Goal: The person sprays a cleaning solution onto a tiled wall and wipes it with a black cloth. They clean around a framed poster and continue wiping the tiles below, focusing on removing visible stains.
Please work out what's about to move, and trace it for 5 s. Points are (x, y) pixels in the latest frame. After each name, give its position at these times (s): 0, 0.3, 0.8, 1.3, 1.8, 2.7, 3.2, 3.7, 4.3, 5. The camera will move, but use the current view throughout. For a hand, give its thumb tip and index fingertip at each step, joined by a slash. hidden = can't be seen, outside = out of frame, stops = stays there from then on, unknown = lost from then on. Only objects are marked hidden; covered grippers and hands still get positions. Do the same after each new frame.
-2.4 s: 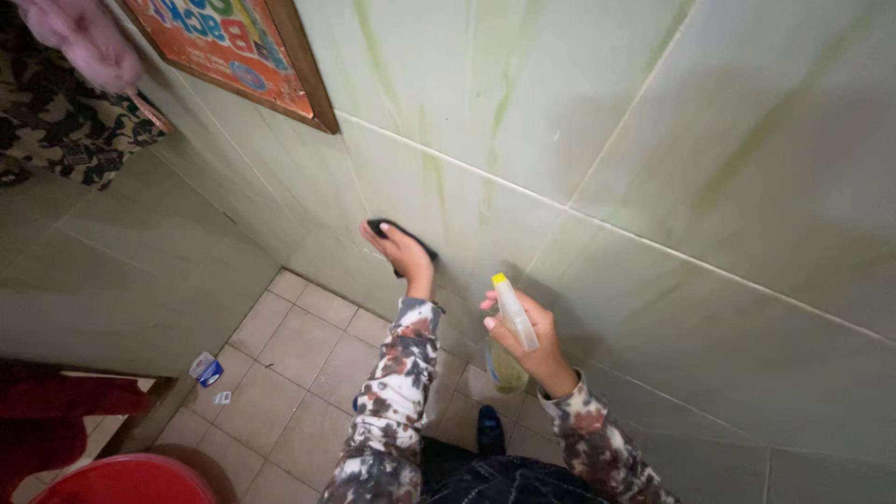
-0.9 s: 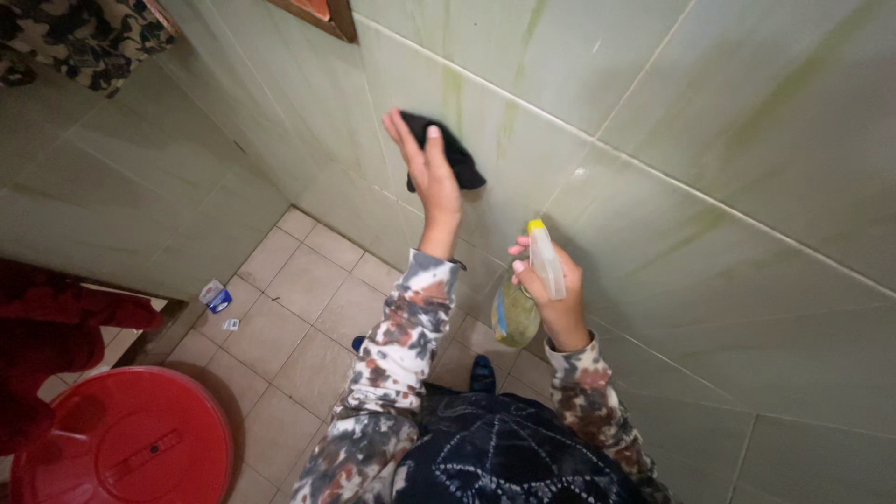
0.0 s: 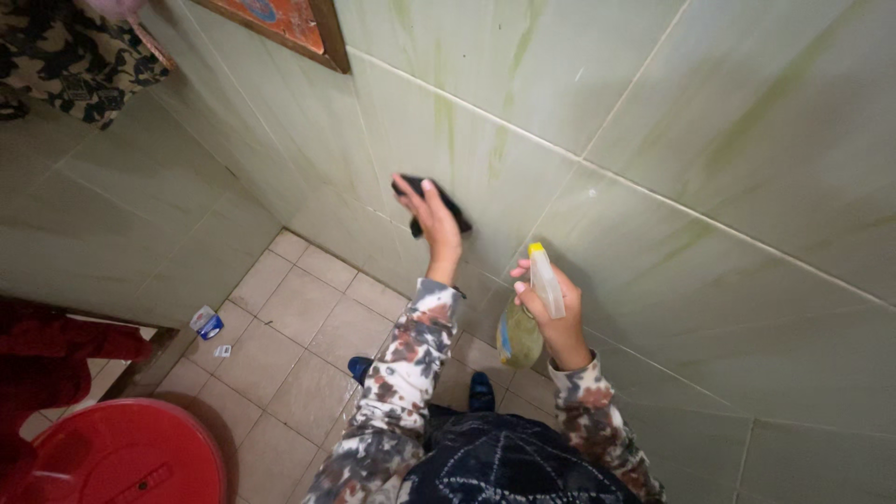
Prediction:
black cloth: (434, 204) (456, 149) (475, 217) (509, 210) (499, 231) (486, 204) (443, 224) (394, 203) (404, 216) (428, 213)
clear spray bottle with yellow nozzle: (531, 308) (531, 307) (554, 319) (583, 338) (582, 349) (576, 351) (535, 305) (527, 291) (518, 300) (515, 312)
left hand: (426, 184)/(394, 176) (486, 161)/(424, 128) (494, 216)/(449, 199) (533, 216)/(484, 188) (522, 234)/(480, 209) (505, 208)/(463, 189) (436, 211)/(413, 206) (381, 185)/(365, 181) (384, 195)/(373, 191) (426, 200)/(399, 186)
right hand: (519, 287)/(521, 263) (521, 286)/(523, 262) (544, 297)/(548, 275) (578, 314)/(585, 290) (577, 326)/(584, 302) (570, 327)/(576, 305) (516, 294)/(522, 268) (504, 280)/(505, 253) (497, 288)/(492, 262) (494, 296)/(488, 271)

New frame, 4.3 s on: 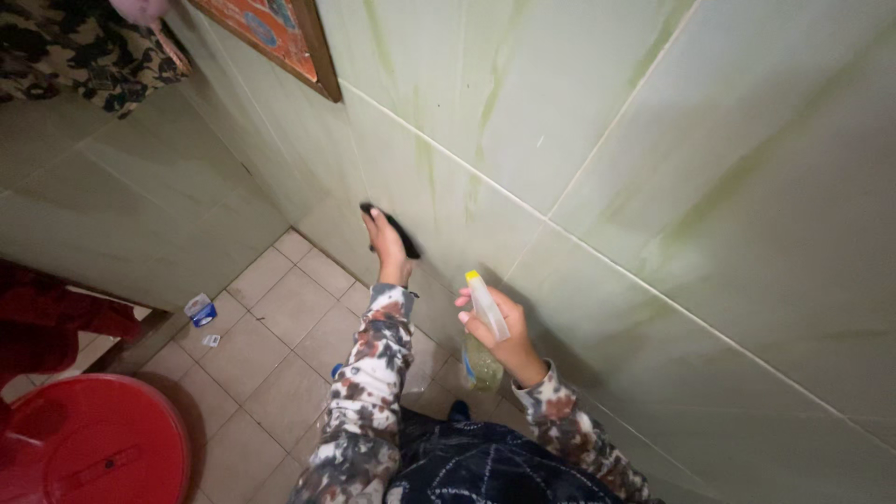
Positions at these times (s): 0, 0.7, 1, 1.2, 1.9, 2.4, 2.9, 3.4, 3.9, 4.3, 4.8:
black cloth: (392, 231) (409, 233) (411, 170) (410, 121) (399, 187) (431, 118) (419, 136) (505, 164) (459, 172) (469, 174) (397, 165)
clear spray bottle with yellow nozzle: (483, 333) (478, 345) (478, 342) (487, 325) (470, 277) (518, 333) (549, 363) (572, 392) (537, 388) (507, 383) (502, 374)
left hand: (373, 209)/(366, 203) (408, 221)/(386, 203) (444, 195)/(400, 151) (456, 165)/(391, 109) (426, 195)/(382, 168) (477, 163)/(431, 104) (462, 154)/(408, 109) (537, 207)/(515, 153) (495, 209)/(465, 161) (503, 213)/(473, 163) (442, 187)/(391, 147)
right hand: (464, 318)/(463, 292) (459, 327)/(457, 300) (462, 323)/(461, 294) (470, 310)/(472, 278) (450, 243)/(449, 226) (515, 304)/(518, 279) (548, 335)/(551, 310) (578, 364)/(581, 339) (540, 364)/(541, 339) (509, 358)/(511, 334) (504, 344)/(507, 323)

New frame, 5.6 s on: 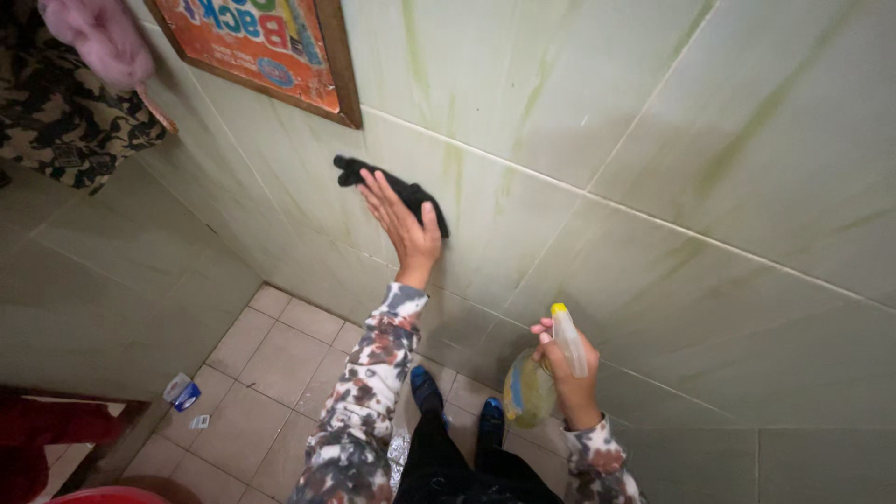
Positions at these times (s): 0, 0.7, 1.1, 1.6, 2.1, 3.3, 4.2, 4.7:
black cloth: (395, 192) (408, 248) (416, 268) (429, 281) (471, 299) (512, 276) (517, 186) (448, 186)
clear spray bottle with yellow nozzle: (542, 368) (551, 379) (556, 390) (555, 400) (570, 412) (585, 422) (560, 410) (574, 381)
left hand: (429, 201)/(376, 174) (423, 243)/(385, 231) (419, 258)/(389, 252) (427, 268)/(402, 265) (470, 286)/(444, 284) (548, 281)/(502, 259) (558, 224)/(560, 187) (491, 217)/(480, 183)
right hand: (545, 337)/(544, 320) (552, 349)/(551, 333) (558, 359)/(557, 343) (560, 369)/(559, 353) (575, 381)/(575, 364) (592, 391)/(592, 375) (563, 378)/(566, 362) (571, 355)/(574, 338)

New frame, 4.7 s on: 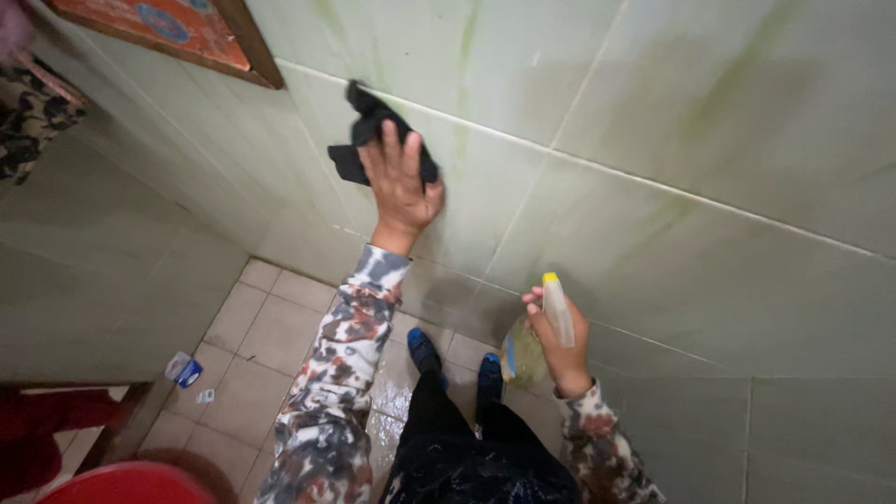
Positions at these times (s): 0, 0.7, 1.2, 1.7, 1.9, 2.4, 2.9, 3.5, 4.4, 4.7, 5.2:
black cloth: (381, 140) (341, 147) (408, 163) (423, 182) (402, 183) (338, 175) (318, 179) (386, 190) (391, 211) (367, 210) (374, 217)
clear spray bottle with yellow nozzle: (536, 333) (515, 340) (497, 330) (499, 331) (503, 330) (501, 341) (501, 344) (499, 343) (507, 351) stops
left hand: (434, 171)/(413, 134) (404, 176)/(354, 129) (461, 201)/(440, 158) (461, 219)/(457, 184) (440, 216)/(431, 182) (382, 193)/(349, 165) (354, 183)/(308, 162) (430, 209)/(394, 180) (423, 231)/(395, 202) (398, 222)/(359, 195) (383, 207)/(345, 198)
right hand: (532, 308)/(535, 291) (513, 314)/(516, 295) (496, 306)/(501, 287) (493, 309)/(498, 289) (497, 309)/(500, 290) (495, 316)/(497, 296) (495, 319)/(497, 300) (494, 318)/(496, 299) (503, 323)/(507, 306) (502, 329)/(505, 312) (503, 330)/(504, 313)

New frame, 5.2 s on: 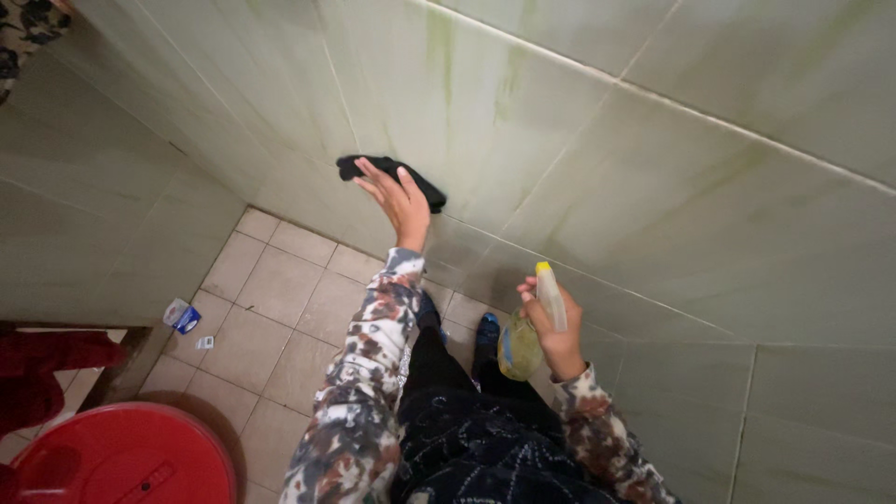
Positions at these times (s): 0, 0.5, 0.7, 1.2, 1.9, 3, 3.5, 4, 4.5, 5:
black cloth: (393, 181) (431, 198) (439, 202) (470, 226) (439, 161) (373, 28) (298, 17) outside outside outside
clear spray bottle with yellow nozzle: (529, 325) (533, 322) (534, 321) (528, 321) (526, 310) (528, 245) (510, 227) (505, 215) (488, 208) (442, 126)
left hand: (403, 170)/(363, 159) (418, 181)/(392, 186) (426, 186)/(403, 192) (446, 207)/(436, 213) (473, 169)/(424, 145) (442, 68)/outside (369, 54)/outside (436, 55)/outside (376, 6)/outside outside
right hand: (527, 297)/(529, 280) (533, 295)/(533, 278) (536, 293)/(536, 277) (534, 293)/(538, 277) (533, 283)/(537, 268) (517, 213)/(513, 177) (504, 190)/(496, 156) (500, 173)/(492, 136) (475, 159)/(464, 121) (427, 56)/(407, 5)

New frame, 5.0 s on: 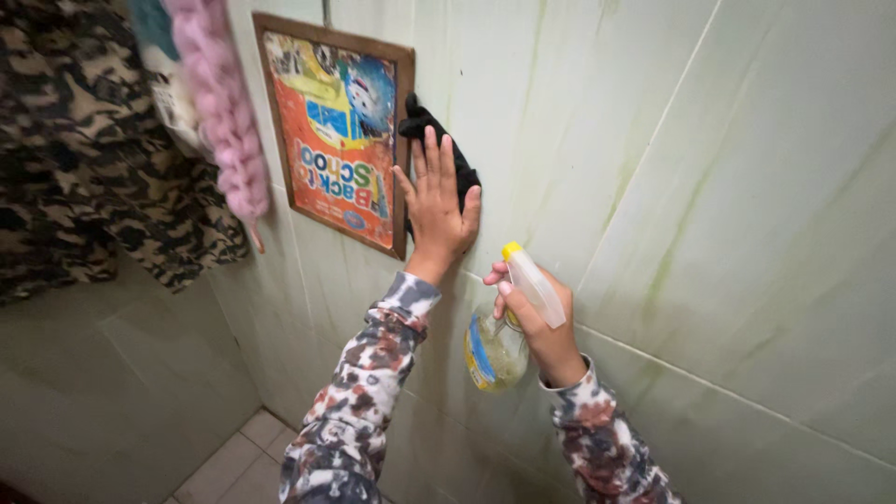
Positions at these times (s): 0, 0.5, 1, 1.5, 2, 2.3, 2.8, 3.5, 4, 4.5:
black cloth: (440, 157) (436, 101) (465, 109) (505, 204) (494, 228) (450, 191) (549, 243) (595, 98) (622, 23) outside
clear spray bottle with yellow nozzle: (505, 321) (497, 294) (510, 297) (541, 346) (549, 384) (557, 391) (562, 393) (588, 321) (606, 279) (618, 238)
left hand: (476, 186)/(443, 138) (477, 129)/(440, 70) (505, 148)/(482, 85) (538, 242)/(531, 191) (523, 261)/(514, 215) (483, 215)/(456, 169) (576, 285)/(576, 238) (631, 155)/(640, 83) (665, 57)/outside outside
right hand: (505, 288)/(498, 268) (496, 252)/(485, 232) (519, 263)/(510, 242) (561, 315)/(554, 293) (569, 353)/(564, 332) (573, 360)/(568, 338) (579, 362)/(572, 342) (606, 278)/(593, 252) (629, 216)/(608, 195) (649, 164)/(623, 144)

